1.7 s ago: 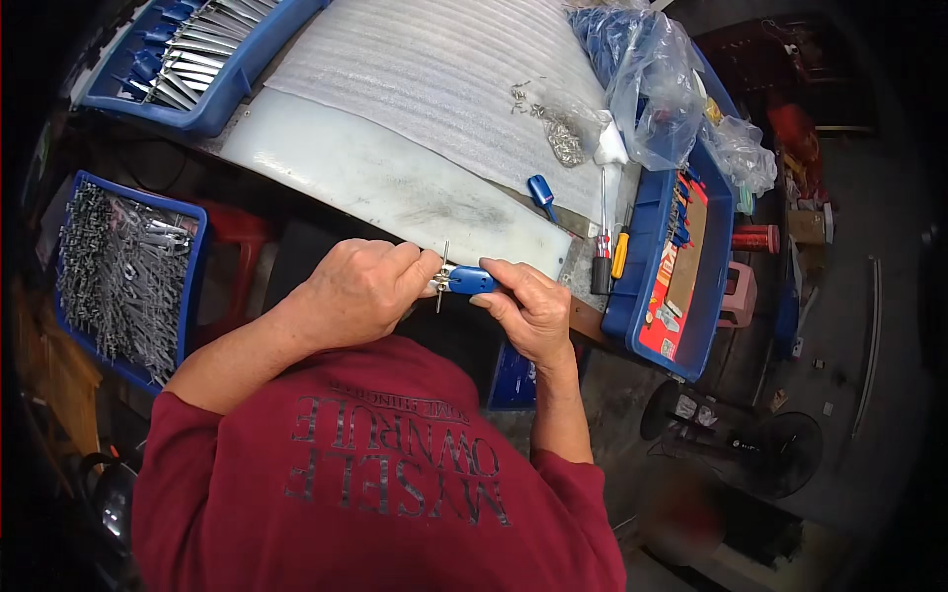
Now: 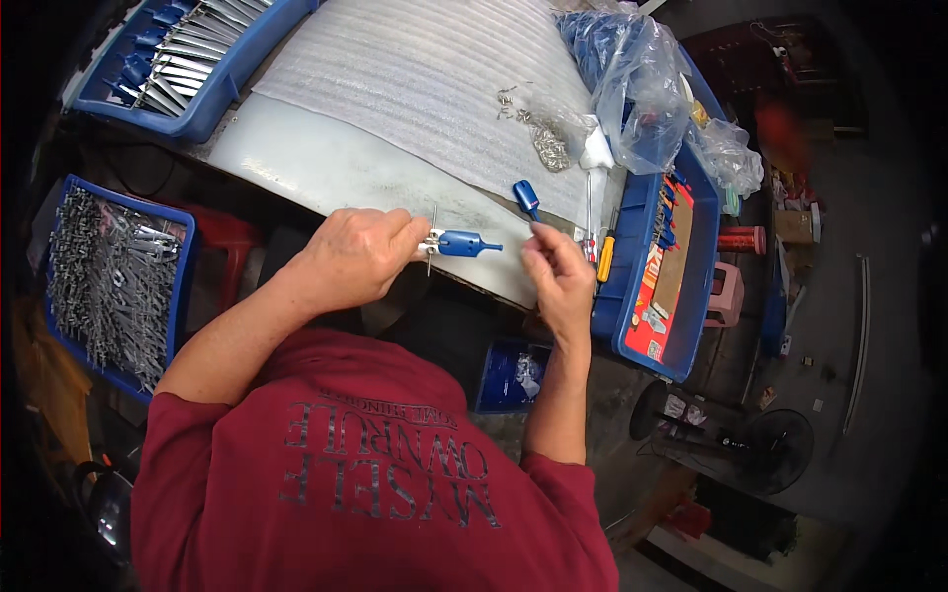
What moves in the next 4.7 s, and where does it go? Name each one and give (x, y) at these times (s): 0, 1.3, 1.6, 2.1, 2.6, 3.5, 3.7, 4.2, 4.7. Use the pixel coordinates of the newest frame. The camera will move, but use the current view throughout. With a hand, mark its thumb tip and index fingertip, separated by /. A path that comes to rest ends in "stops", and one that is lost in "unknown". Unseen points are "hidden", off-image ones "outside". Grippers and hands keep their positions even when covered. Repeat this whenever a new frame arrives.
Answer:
metal drawing compass with blue cap: (427, 241) (424, 212) stops
left hand: (413, 257)/(417, 235) (414, 223)/(408, 211) stops
right hand: (520, 259)/(529, 229) (513, 120)/(516, 124) (519, 127)/(521, 128) (485, 203)/(490, 214) (476, 210)/(482, 216) (499, 189)/(506, 193) (519, 136)/(520, 138) (508, 121)/(512, 123) (494, 205)/(497, 217)

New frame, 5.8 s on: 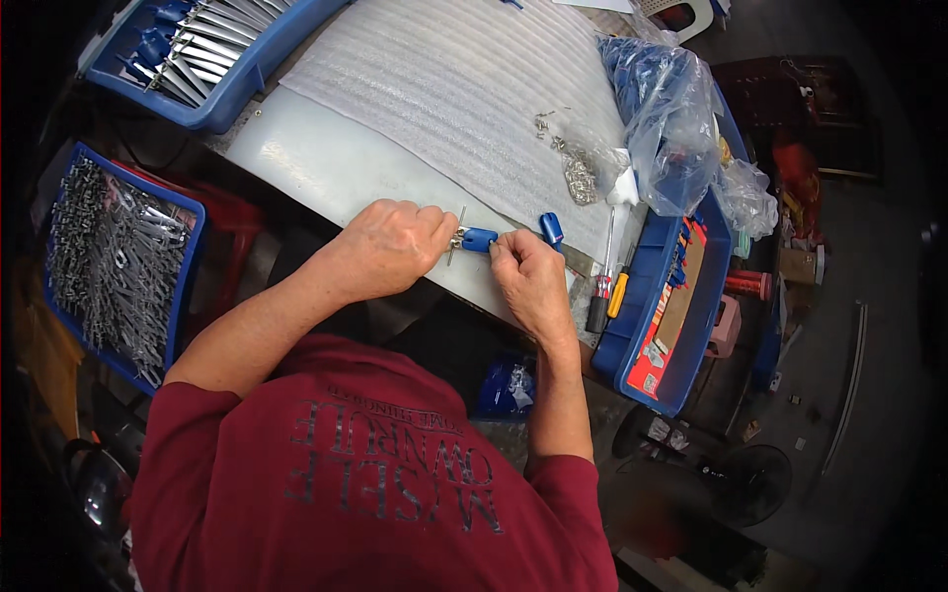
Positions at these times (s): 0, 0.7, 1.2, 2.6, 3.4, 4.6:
metal drawing compass with blue cap: (449, 235) (449, 233) (451, 234) (453, 249) outside outside
left hand: (433, 245)/(433, 233) (429, 241)/(431, 231) (436, 244)/(432, 231) (439, 255)/(438, 237) outside outside

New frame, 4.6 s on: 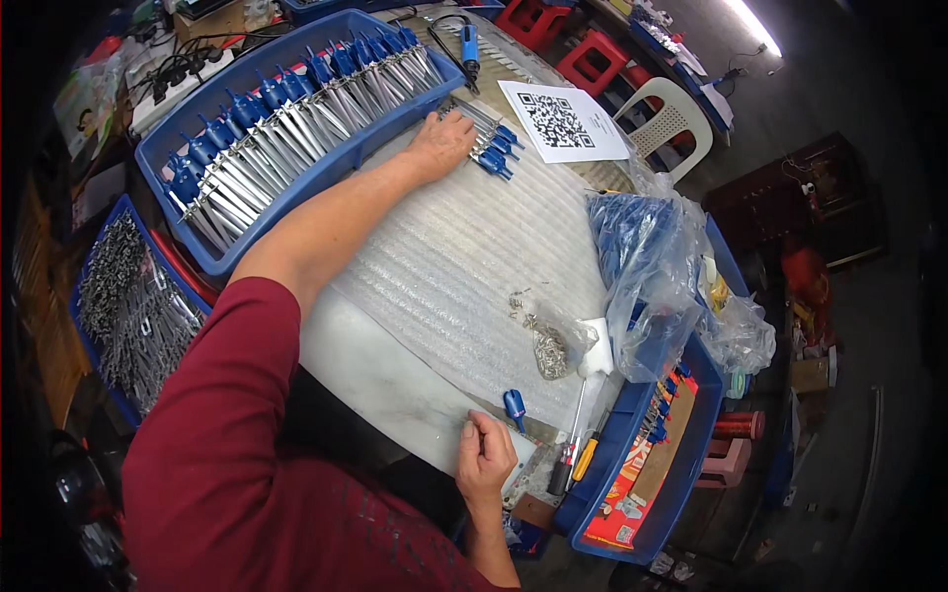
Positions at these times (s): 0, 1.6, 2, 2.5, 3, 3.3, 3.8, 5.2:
bare metal drawing compass: hidden hidden hidden hidden hidden hidden (93, 335) (343, 419)
left hand: (461, 149)/(468, 141) (151, 302)/(148, 295) (114, 316)/(112, 313) (126, 333)/(120, 336) (114, 335)/(107, 337) (115, 346)/(106, 348) (81, 328)/(84, 336) (335, 390)/(360, 368)
right hand: (470, 424)/(473, 414) (501, 407)/(505, 396) (506, 406)/(511, 395) (504, 407)/(508, 394) (504, 407)/(509, 394) (504, 407)/(508, 394) (501, 406)/(504, 393) (342, 436)/(342, 440)

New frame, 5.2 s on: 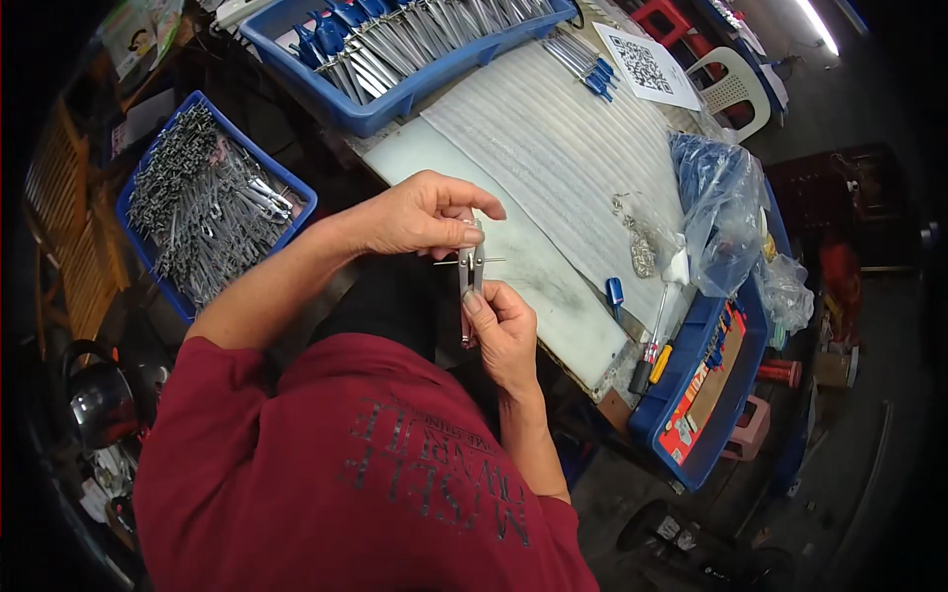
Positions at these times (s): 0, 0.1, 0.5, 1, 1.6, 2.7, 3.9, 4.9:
bare metal drawing compass: (471, 277) (479, 277) (495, 275) (497, 294) (500, 298) (497, 298) (493, 302) (496, 306)
left hand: (475, 241)/(495, 226) (483, 240)/(499, 223) (495, 269)/(503, 263) (501, 287)/(510, 281) (502, 294)/(511, 285) (500, 288)/(507, 284) (497, 287)/(502, 289) (504, 288)/(505, 293)
right hand: (466, 296)/(459, 304) (474, 293)/(467, 299) (493, 290)/(484, 290) (520, 287)/(516, 279) (520, 288)/(511, 286) (517, 286)/(508, 288) (512, 291)/(507, 296) (522, 291)/(513, 299)

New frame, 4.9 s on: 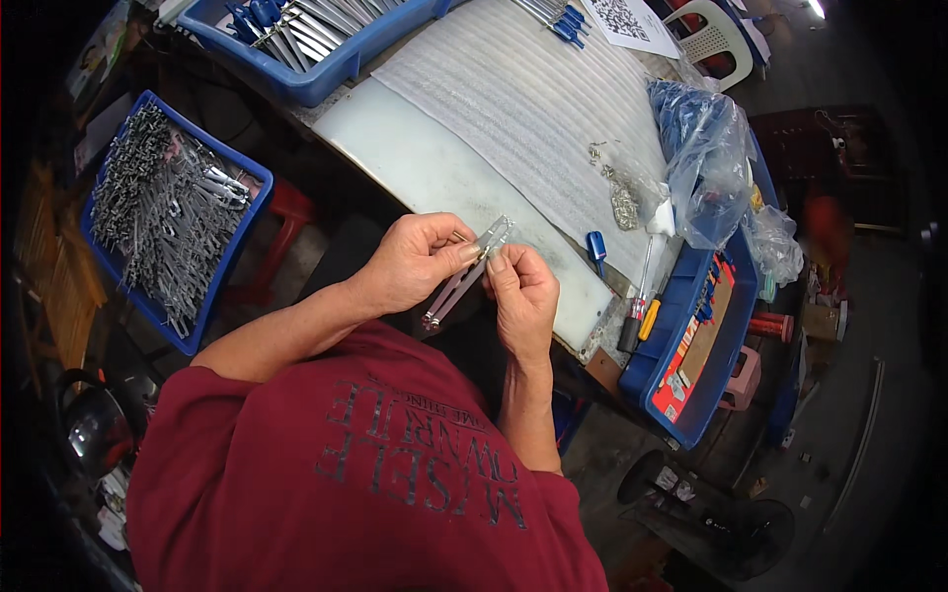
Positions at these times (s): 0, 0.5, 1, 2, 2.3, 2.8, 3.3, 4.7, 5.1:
bare metal drawing compass: (468, 271) (474, 263) (482, 262) (486, 257) (489, 255) (496, 258) (492, 258) (493, 262) (490, 277)
left hand: (475, 251)/(477, 256) (483, 237)/(485, 242) (486, 246)/(488, 241) (478, 269)/(492, 231) (482, 266)/(488, 238) (472, 297)/(476, 283) (466, 296)/(468, 288) (447, 263)/(474, 242) (444, 274)/(458, 272)
right hand: (496, 253)/(487, 262) (499, 241)/(490, 247) (508, 239)/(498, 242) (513, 239)/(504, 243) (520, 237)/(511, 241) (521, 242)/(513, 247) (518, 244)/(508, 251) (555, 261)/(542, 276) (555, 272)/(547, 286)

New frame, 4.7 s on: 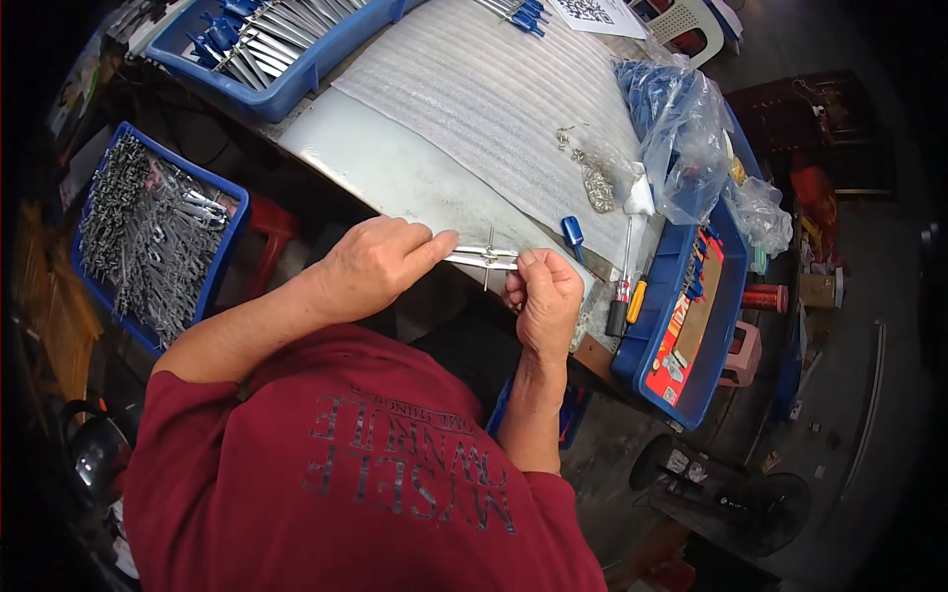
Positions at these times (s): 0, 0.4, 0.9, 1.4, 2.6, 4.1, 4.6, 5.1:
bare metal drawing compass: (464, 256) (463, 272) (453, 278) (450, 270) (446, 274) (445, 289) (444, 288) (442, 280)
left hand: (418, 262)/(442, 238) (416, 273)/(431, 270) (406, 295)/(415, 287) (449, 287)/(455, 263) (440, 286)/(443, 266) (436, 293)/(428, 284) (438, 294)/(431, 282) (435, 290)/(434, 273)
right hand: (526, 249)/(515, 266) (528, 261)/(521, 275) (517, 262)/(509, 275) (505, 260)/(497, 275) (474, 281)/(475, 269) (463, 282)/(467, 284) (471, 279)/(465, 286) (479, 272)/(466, 279)

